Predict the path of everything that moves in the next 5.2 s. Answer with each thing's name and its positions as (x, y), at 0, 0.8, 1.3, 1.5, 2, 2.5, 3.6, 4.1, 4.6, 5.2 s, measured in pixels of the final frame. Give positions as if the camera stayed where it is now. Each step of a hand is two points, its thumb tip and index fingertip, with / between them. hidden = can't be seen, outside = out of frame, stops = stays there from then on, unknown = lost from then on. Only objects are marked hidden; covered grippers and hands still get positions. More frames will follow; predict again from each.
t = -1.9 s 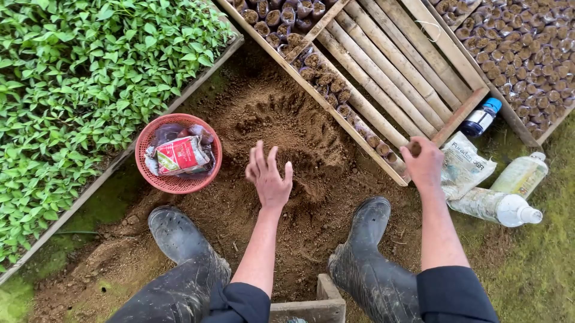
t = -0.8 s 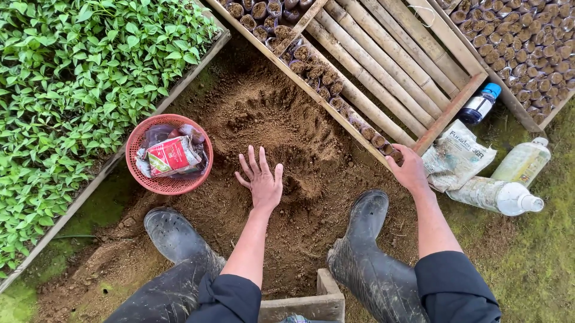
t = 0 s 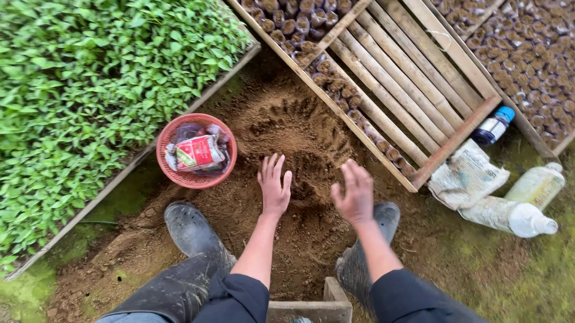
small clear plastic seedling bag: hidden hidden hidden hidden hidden hidden (246, 139) (299, 152) (326, 141) (328, 141)
left hand: (289, 172)/(282, 156) (279, 172)/(284, 169) (271, 143)/(285, 148) (264, 144)/(280, 150) (289, 172)/(269, 163) (304, 192)/(277, 175) (264, 170)/(270, 162) (295, 147)/(299, 150) (326, 140)/(333, 149) (281, 125)/(300, 121)
right hand: (339, 183)/(345, 165) (298, 173)/(298, 158) (294, 180)/(285, 160) (289, 179)/(279, 159) (281, 153)/(282, 155) (254, 133)/(248, 133) (255, 132)/(254, 137) (296, 145)/(297, 148) (328, 142)/(328, 143) (337, 138)/(335, 141)

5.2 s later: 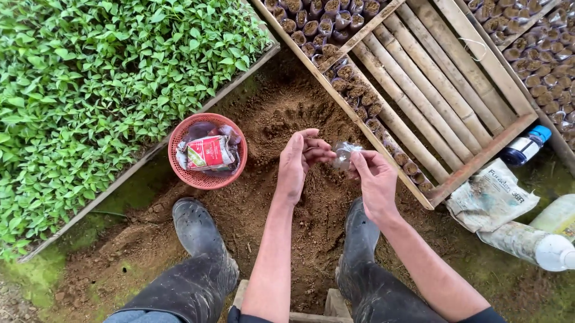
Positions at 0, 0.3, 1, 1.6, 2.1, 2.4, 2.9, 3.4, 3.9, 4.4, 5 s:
small clear plastic seedling bag: (345, 155) (340, 154) (336, 155) (339, 156) (342, 147) (346, 149) (347, 150) (307, 122) hidden hidden hidden
left hand: (296, 136)/(317, 132) (294, 138)/(310, 133) (334, 163)/(316, 130) (333, 159)/(310, 124) (330, 144)/(319, 134) (336, 145)/(325, 137) (336, 149)/(330, 132) (340, 162)/(314, 141) (301, 221)/(280, 192) (308, 199)/(284, 185) (312, 204)/(286, 196)
right hand: (355, 153)/(352, 156) (351, 152)/(347, 155) (341, 154)/(341, 158) (343, 156)/(344, 154) (338, 156)/(338, 149) (351, 150)/(346, 148) (335, 157)/(335, 157) (305, 225)/(290, 210) (318, 196)/(309, 184) (315, 164)/(313, 156) (315, 188)/(304, 174)

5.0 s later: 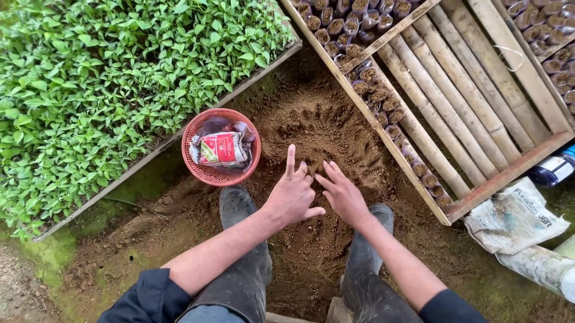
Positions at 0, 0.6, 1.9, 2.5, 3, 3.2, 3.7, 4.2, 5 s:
left hand: (323, 209)/(296, 198) (329, 206)/(310, 196) (313, 188)/(298, 176) (308, 195)/(294, 184) (296, 227)/(277, 193) (314, 199)/(294, 165) (311, 206)/(301, 183) (320, 208)/(311, 189) (319, 209)/(311, 192)
right hand: (326, 192)/(316, 177) (337, 177)/(332, 167) (333, 181)/(326, 177) (335, 209)/(325, 193) (376, 212)/(359, 189) (368, 180)/(355, 166) (327, 187)/(322, 180) (336, 183)/(338, 165) (335, 181)/(335, 165)

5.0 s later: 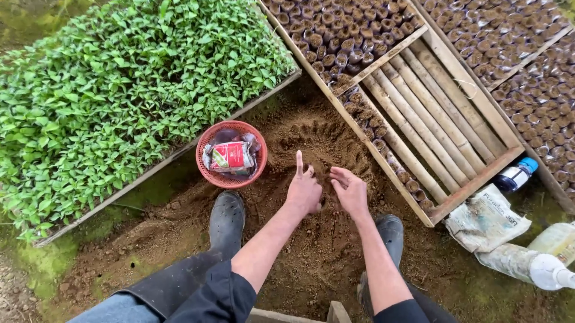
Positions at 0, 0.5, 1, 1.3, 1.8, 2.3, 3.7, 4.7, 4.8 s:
left hand: (318, 206)/(311, 192) (317, 198)/(311, 187) (308, 195)/(303, 186) (320, 196)/(318, 181) (317, 191)/(310, 186) (320, 191)/(313, 185) (317, 189)/(316, 185) (311, 189)/(314, 188) (310, 190)/(312, 186)
right hand: (332, 183)/(331, 168) (327, 173)/(325, 165) (327, 178)/(319, 171) (318, 176)/(315, 161) (325, 181)/(321, 179) (330, 175)/(325, 165) (334, 174)/(334, 155) (339, 184)/(339, 169) (337, 188)/(336, 173)

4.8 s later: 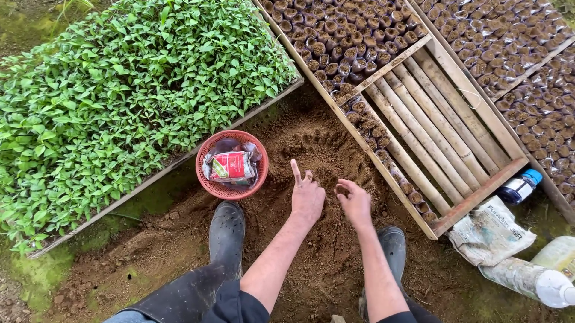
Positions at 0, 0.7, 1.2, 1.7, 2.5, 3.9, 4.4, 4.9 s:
left hand: (312, 200)/(313, 197) (316, 199)/(316, 196) (318, 202)/(318, 199) (304, 192)/(299, 183) (320, 198)/(324, 188) (319, 203)/(320, 198) (320, 201)/(320, 198) (317, 204)/(315, 195)
right hand: (338, 198)/(338, 182) (327, 189)/(321, 180) (330, 196)/(314, 185) (318, 207)/(311, 194) (327, 189)/(321, 181) (342, 190)/(329, 181) (336, 199)/(320, 183) (331, 190)/(330, 183)

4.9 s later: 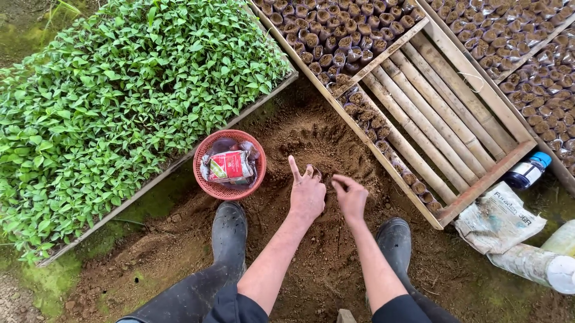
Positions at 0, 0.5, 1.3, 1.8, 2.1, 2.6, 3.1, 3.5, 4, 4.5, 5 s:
small clear plastic seedling bag: (315, 175) (320, 177) (326, 174) (330, 172) (329, 170) (331, 170) (332, 171) (325, 179) (323, 183) (300, 176) (307, 176)
left hand: (318, 200)/(315, 190) (320, 198)/(321, 189) (327, 195)/(322, 194) (326, 144)/(331, 143) (306, 154)/(331, 150) (309, 155)/(333, 147) (312, 159)/(337, 159) (303, 158)/(336, 159) (303, 160)/(334, 163) (291, 155)/(305, 164) (299, 153)/(312, 169)
right hand: (331, 184)/(330, 177) (322, 177)/(324, 163) (324, 174)/(316, 170) (329, 168)/(321, 162) (331, 166)/(319, 158) (322, 173)/(313, 166) (335, 165)/(327, 163) (332, 177)/(326, 174) (327, 176)/(323, 172) (321, 193)/(320, 178) (330, 180)/(329, 175)

